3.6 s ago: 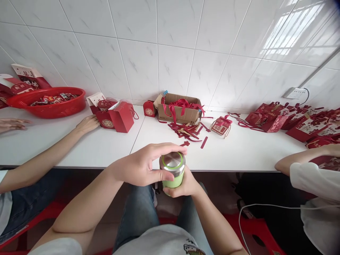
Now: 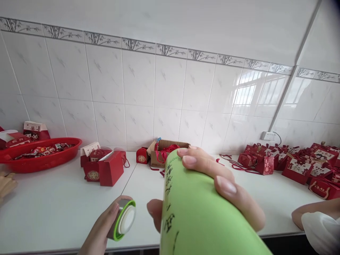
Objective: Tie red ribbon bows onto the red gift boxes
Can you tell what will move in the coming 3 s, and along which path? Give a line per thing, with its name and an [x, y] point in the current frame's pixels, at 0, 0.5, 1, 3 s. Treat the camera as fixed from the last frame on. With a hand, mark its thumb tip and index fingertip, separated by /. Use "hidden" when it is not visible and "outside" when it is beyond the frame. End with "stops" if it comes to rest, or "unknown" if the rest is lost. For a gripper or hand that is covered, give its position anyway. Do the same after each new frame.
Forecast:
green thermos bottle: [205, 212] outside outside hidden
steel thermos lid with green rim: hidden [128, 218] [149, 250] outside
right hand: [156, 186]/[168, 173] outside/[171, 223] outside/[160, 247] unknown

